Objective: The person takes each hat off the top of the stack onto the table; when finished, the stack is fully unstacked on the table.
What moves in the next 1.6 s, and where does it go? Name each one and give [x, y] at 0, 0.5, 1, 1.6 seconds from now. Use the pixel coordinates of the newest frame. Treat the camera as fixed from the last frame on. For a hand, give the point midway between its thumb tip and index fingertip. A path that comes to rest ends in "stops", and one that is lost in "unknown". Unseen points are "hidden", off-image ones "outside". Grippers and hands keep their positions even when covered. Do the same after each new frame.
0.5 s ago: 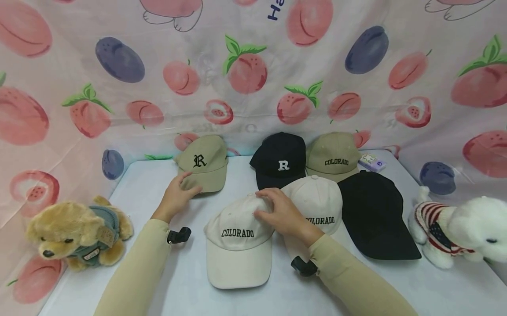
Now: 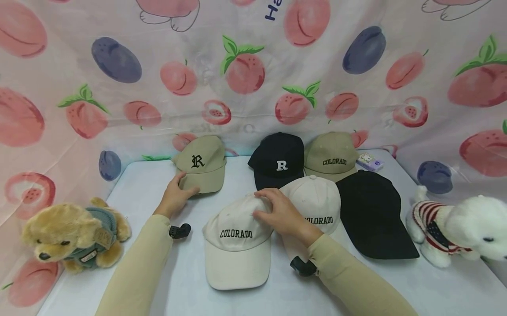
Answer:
khaki cap with black letter R: [200, 164] [207, 165] [219, 167] [225, 167]
left hand: [193, 179] [200, 182] [213, 184] [218, 185]

